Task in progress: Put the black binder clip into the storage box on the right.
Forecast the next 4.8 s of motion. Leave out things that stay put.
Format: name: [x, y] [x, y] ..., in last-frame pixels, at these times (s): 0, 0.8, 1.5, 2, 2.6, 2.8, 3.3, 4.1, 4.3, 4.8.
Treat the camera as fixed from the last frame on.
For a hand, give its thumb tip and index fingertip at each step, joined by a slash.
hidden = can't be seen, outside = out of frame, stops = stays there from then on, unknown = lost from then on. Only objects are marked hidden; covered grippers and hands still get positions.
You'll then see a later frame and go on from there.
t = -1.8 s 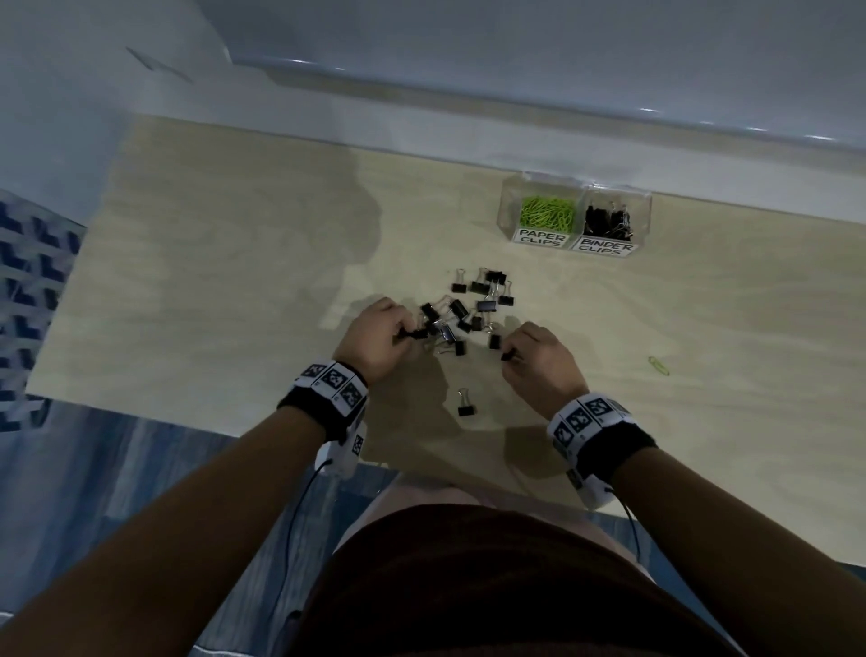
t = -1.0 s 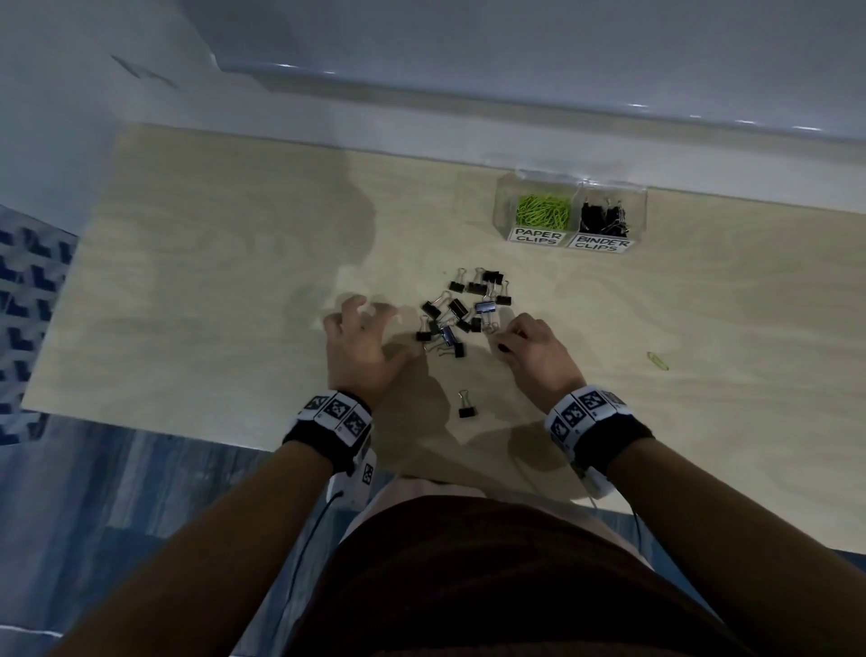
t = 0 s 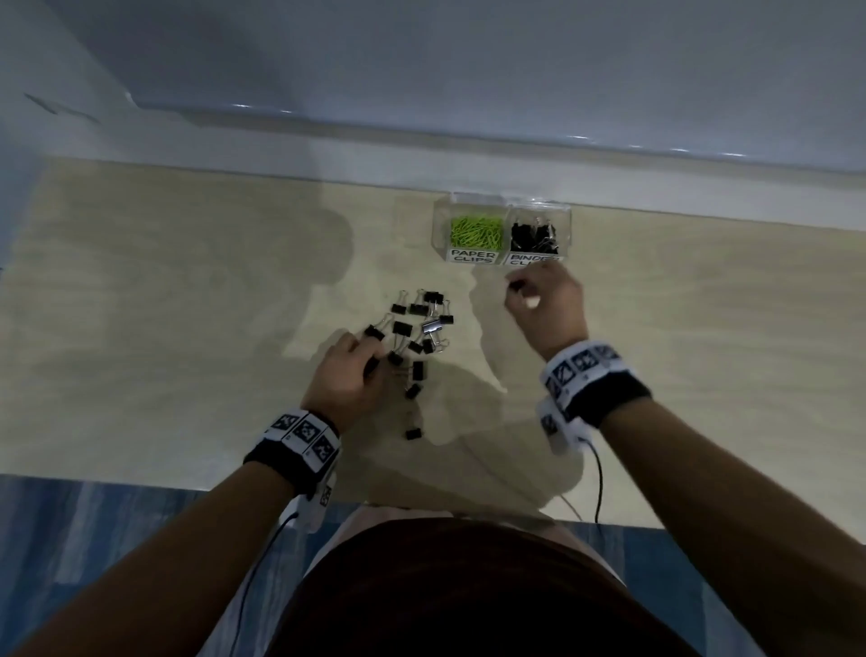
black binder clip: [447, 320] [443, 327] [503, 328] [562, 214] hidden hidden hidden hidden hidden hidden
black binder clip: [371, 366] [364, 364] [396, 342] [547, 204] hidden hidden hidden hidden hidden hidden
black binder clip: [413, 392] [413, 392] [413, 392] [413, 392] [413, 392] [413, 394] [415, 399] [540, 211] hidden hidden
black binder clip: [418, 370] [418, 370] [418, 370] [418, 370] [418, 369] [417, 369] [410, 378] [539, 211] hidden hidden
black binder clip: [428, 347] [428, 347] [428, 347] [428, 347] [469, 367] [472, 370] [454, 371] [557, 218] [550, 230] hidden
black binder clip: [415, 347] [415, 347] [415, 347] [415, 347] [415, 347] [415, 347] [450, 370] [559, 218] [552, 230] hidden
left hand: [384, 367]/[381, 361] [366, 368]/[365, 373] [405, 349]/[413, 343] [541, 211]/[550, 211] [416, 380]/[420, 368] [420, 372]/[424, 363] [414, 398]/[419, 385] [540, 220]/[532, 216] [520, 229]/[516, 216] [405, 365]/[402, 350]
right hand: [513, 294]/[507, 281] [435, 335]/[442, 325] [493, 344]/[488, 342] [563, 218]/[552, 224] [474, 375]/[465, 365] [476, 379]/[467, 374] [460, 378]/[452, 371] [555, 228]/[553, 215] [559, 244]/[551, 227] [412, 456]/[419, 445]

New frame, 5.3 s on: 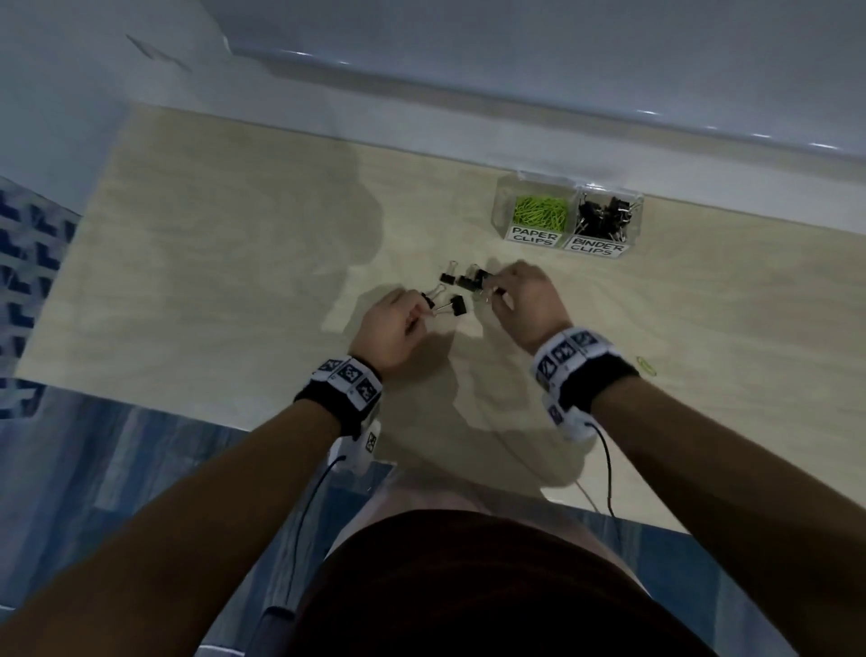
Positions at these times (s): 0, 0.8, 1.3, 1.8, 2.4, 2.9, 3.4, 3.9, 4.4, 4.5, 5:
black binder clip: [448, 278] [448, 278] [448, 278] [448, 278] [448, 278] [448, 278] [459, 267] [625, 204] hidden hidden hidden
black binder clip: [467, 283] [467, 283] [467, 283] [467, 283] [466, 282] [497, 302] [543, 318] [626, 295] [644, 304] [643, 307] [632, 296]
black binder clip: [483, 278] [504, 311] [561, 319] [624, 213] hidden hidden hidden hidden hidden hidden hidden
black binder clip: [457, 306] [480, 317] [493, 316] [611, 197] hidden hidden hidden hidden hidden hidden hidden
left hand: [419, 322]/[425, 317] [469, 323]/[473, 308] [489, 320]/[489, 306] [604, 200]/[599, 198] [426, 308]/[416, 284] [429, 294]/[422, 289] [458, 276]/[445, 270] [633, 212]/[619, 196] [640, 296]/[645, 288] [639, 297]/[646, 292] [562, 289]/[574, 285]
right hand: [499, 297]/[487, 288] [503, 316]/[502, 309] [560, 335]/[555, 323] [626, 222]/[619, 215] [494, 297]/[479, 285] [493, 305]/[499, 300] [541, 325]/[548, 318] [622, 301]/[634, 294] [639, 308]/[653, 301] [636, 311]/[649, 303] [628, 300]/[636, 293]

